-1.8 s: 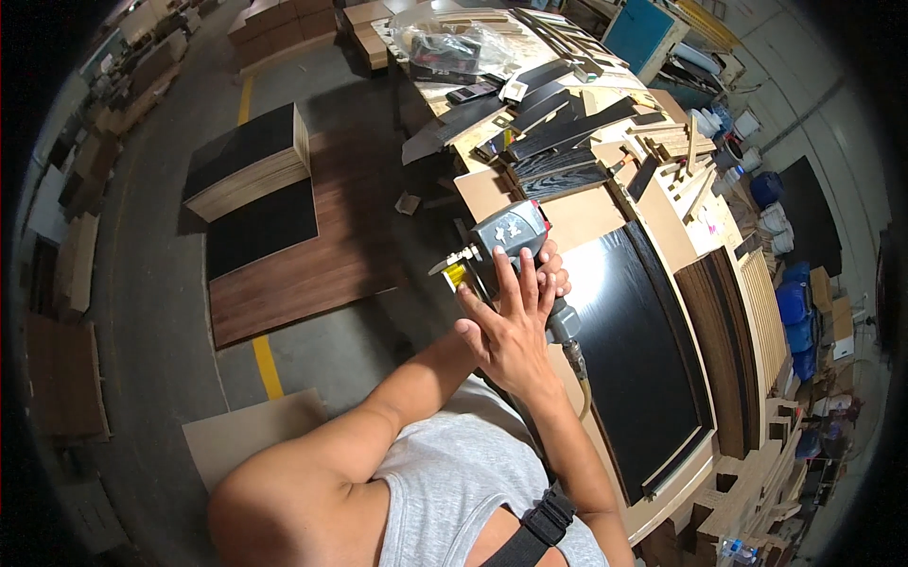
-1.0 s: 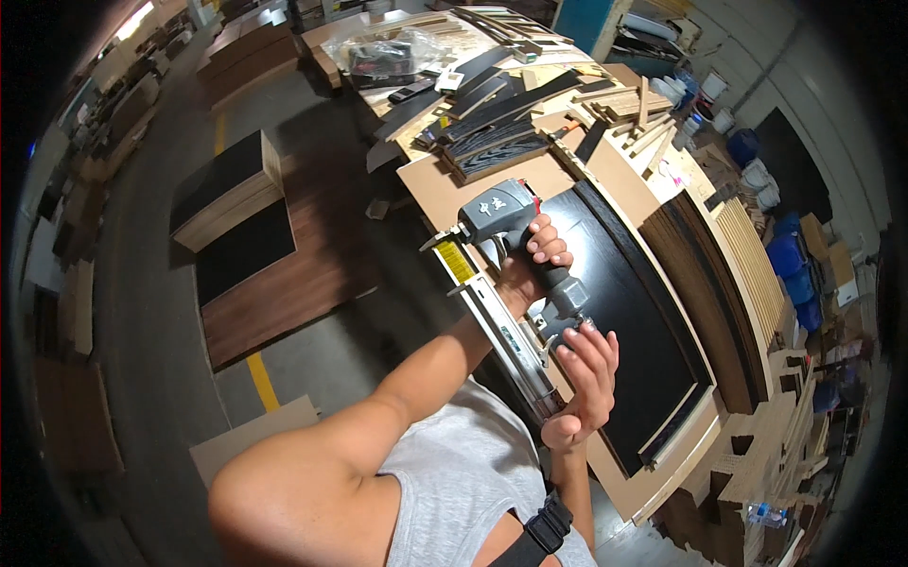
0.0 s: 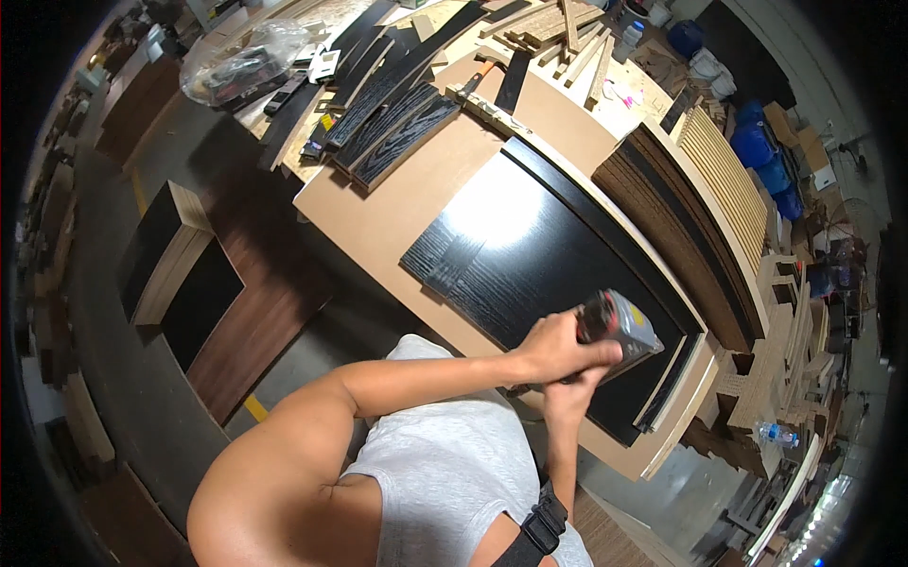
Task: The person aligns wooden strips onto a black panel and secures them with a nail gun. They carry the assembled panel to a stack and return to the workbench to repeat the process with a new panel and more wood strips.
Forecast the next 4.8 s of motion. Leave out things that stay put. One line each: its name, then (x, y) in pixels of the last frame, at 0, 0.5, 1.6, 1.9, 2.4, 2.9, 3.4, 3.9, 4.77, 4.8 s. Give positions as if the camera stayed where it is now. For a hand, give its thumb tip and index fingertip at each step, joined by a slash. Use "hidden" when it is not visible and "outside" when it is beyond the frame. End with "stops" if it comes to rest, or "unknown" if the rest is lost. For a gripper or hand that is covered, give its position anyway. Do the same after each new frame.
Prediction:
gray pneumatic nail gun: (607, 337) (578, 388) (544, 399) (569, 434) (670, 453) (700, 375) stops
left hand: (616, 353)/(590, 325) (509, 165)/(491, 145) (500, 155)/(497, 144) (566, 216)/(565, 191) (619, 430)/(646, 401) (619, 433)/(644, 406) unknown
right hand: (551, 355)/(602, 333) (543, 408)/(558, 410) (524, 420)/(543, 408) (552, 453)/(567, 444) (656, 461)/(660, 457) (693, 385)/(691, 376) stops

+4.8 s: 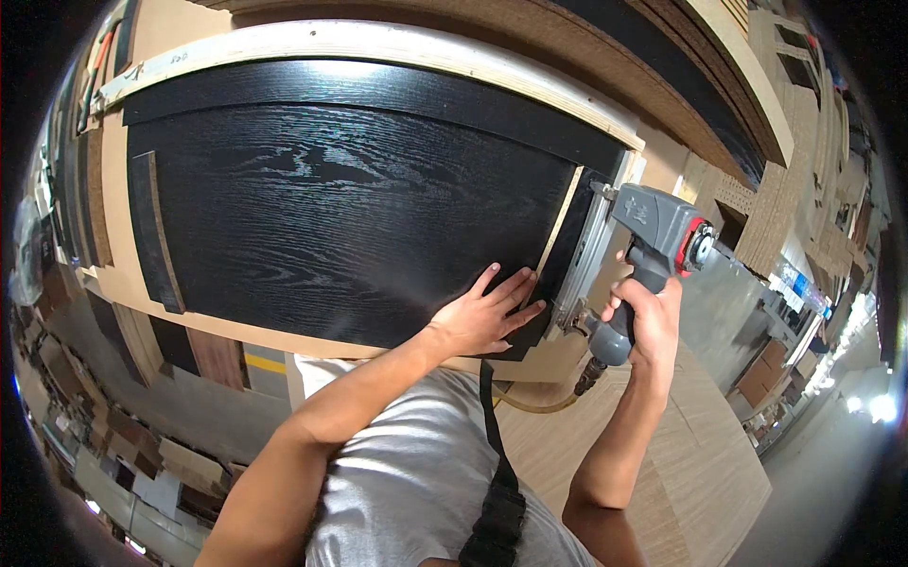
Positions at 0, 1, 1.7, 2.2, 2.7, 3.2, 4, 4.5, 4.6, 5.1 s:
gray pneumatic nail gun: (641, 255) (642, 250) (599, 344) (592, 316) (593, 322) (574, 361) (547, 372) (484, 383) (461, 383) (292, 343)
left hand: (506, 347)/(542, 305) (506, 348)/(542, 304) (507, 335)/(534, 275) (506, 334)/(534, 276) unknown
right hand: (620, 284)/(618, 257) (620, 279)/(618, 256) (576, 370)/(584, 338) (573, 341)/(576, 313) (573, 348)/(576, 323) (555, 385)/(560, 361) (529, 394)/(534, 375) (466, 405)/(469, 399) (447, 405)/(449, 400) (293, 375)/(295, 368)

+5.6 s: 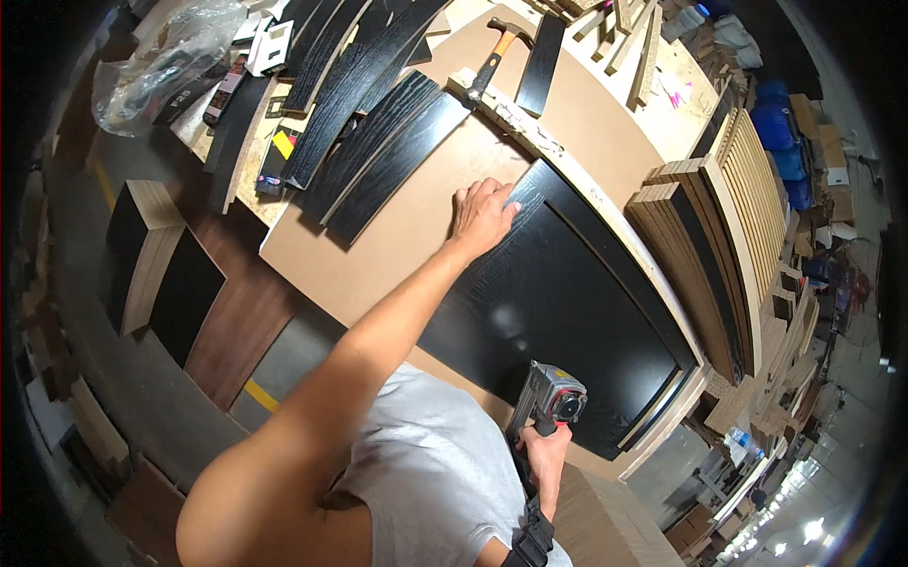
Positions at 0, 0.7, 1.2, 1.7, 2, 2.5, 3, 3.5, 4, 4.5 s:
gray pneumatic nail gun: (548, 404) (581, 312) (574, 234) (572, 229) (559, 302) (531, 355) (527, 296) (523, 290) (491, 348) (483, 346)
left hand: (516, 207)/(510, 187) (520, 211)/(516, 193) (519, 210)/(516, 192) (518, 210)/(515, 191) (498, 236)/(493, 212) (439, 308)/(431, 291) (437, 308)/(432, 293) (437, 307)/(431, 293) (433, 299)/(433, 290) (434, 299)/(433, 289)
right hand: (528, 430)/(530, 420) (568, 342)/(569, 316) (566, 263)/(564, 247) (564, 257)/(563, 252) (551, 335)/(550, 319) (519, 384)/(520, 367) (517, 327)/(518, 318) (516, 321)/(517, 314) (488, 382)/(490, 376) (482, 374)/(485, 369)

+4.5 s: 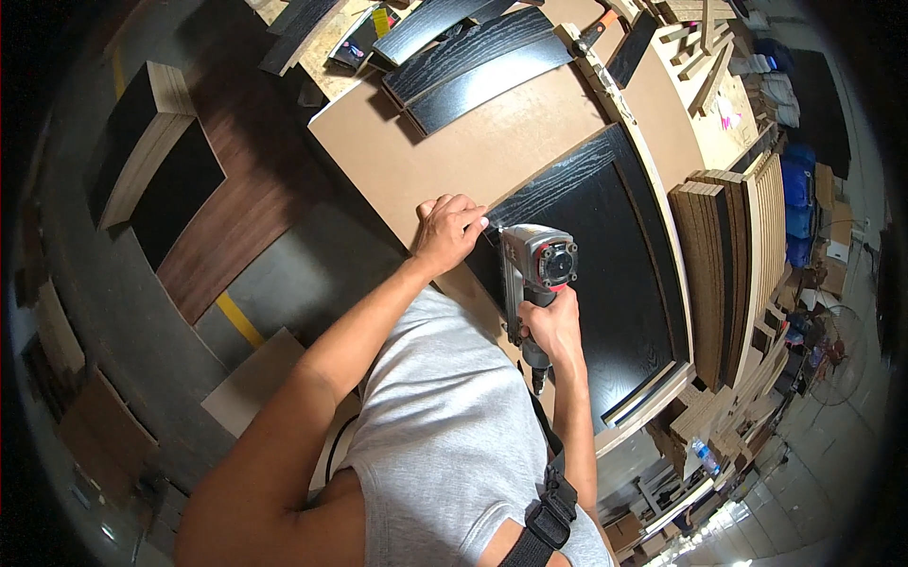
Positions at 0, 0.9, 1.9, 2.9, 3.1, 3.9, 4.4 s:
gray pneumatic nail gun: (535, 276) (612, 419) (634, 427) stops
long black wood strip with pale underside: hidden (748, 295) (748, 295) (729, 301) (718, 319) (534, 360) (533, 352)
left hand: (484, 222)/(483, 213) (466, 199)/(451, 187) (735, 281)/(770, 257) (715, 264)/(737, 258) (696, 289)/(721, 283) (538, 364)/(526, 342) (531, 281)/(540, 262)
right hand: (527, 306)/(529, 302) (583, 425)/(586, 422) (618, 422)/(627, 428) (598, 429)/(609, 432) (596, 433)/(605, 438) (605, 457)/(601, 447) (587, 434)/(585, 432)

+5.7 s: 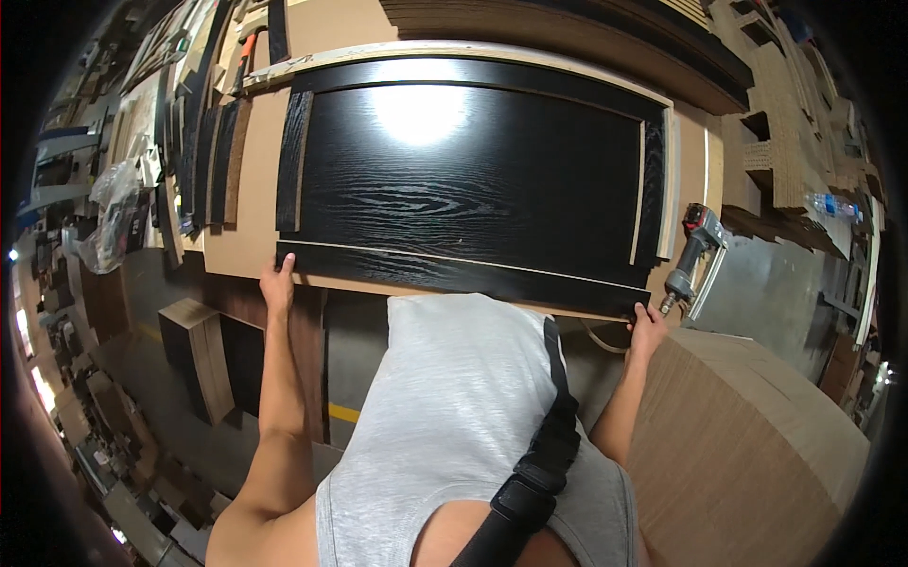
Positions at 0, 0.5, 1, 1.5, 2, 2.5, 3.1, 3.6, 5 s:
gray pneumatic nail gun: (701, 245) (701, 245) (701, 245) (701, 245) (701, 245) (701, 245) (701, 245) (694, 240) (658, 312)
long black wood strip with pale underside: (461, 278) (464, 260) (472, 259) (473, 252) (468, 251) (477, 244) (469, 259) (458, 257) (458, 257)
left hand: (290, 253)/(282, 251) (292, 246)/(287, 254) (279, 241)/(272, 244) (283, 242)/(279, 243) (282, 240)/(275, 251) (292, 224)/(275, 213) (537, 281)/(558, 245) (546, 284)/(565, 248) (551, 288)/(571, 252)
right hand: (637, 304)/(642, 302) (639, 283)/(652, 285) (632, 278)/(637, 276) (630, 275)/(638, 271) (634, 274)/(635, 275) (629, 274)/(634, 275) (621, 275)/(632, 275) (665, 262)/(703, 253) (641, 343)/(639, 331)

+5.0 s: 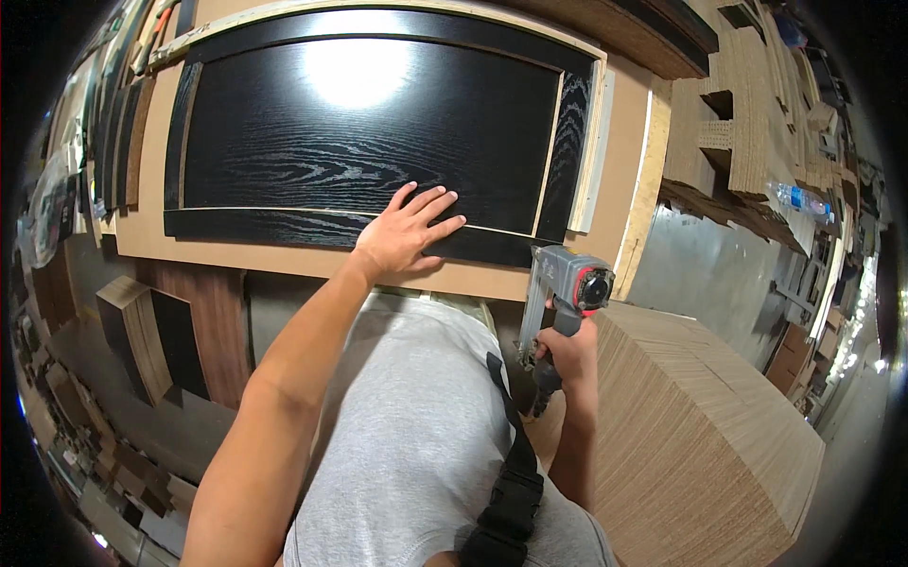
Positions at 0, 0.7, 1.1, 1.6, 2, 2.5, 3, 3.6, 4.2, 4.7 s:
gray pneumatic nail gun: (563, 298) (525, 295) (469, 284) (454, 281) (461, 282) (454, 282) (420, 284) (321, 262) (300, 261) (236, 240)
left hand: (441, 260)/(465, 220) (429, 257)/(448, 208) (371, 250)/(386, 201) (376, 250)/(390, 202) (375, 249)/(387, 203) (377, 250)/(390, 202) (351, 247)/(359, 198) (287, 240)/(283, 196) (241, 226)/(221, 189) (194, 224)/(193, 215)
right hand: (545, 331)/(545, 316) (512, 330)/(511, 309) (463, 324)/(465, 307) (451, 322)/(454, 299) (453, 320)/(459, 296) (451, 323)/(456, 295) (427, 322)/(431, 300) (346, 307)/(346, 289) (329, 304)/(332, 281) (272, 280)/(275, 268)

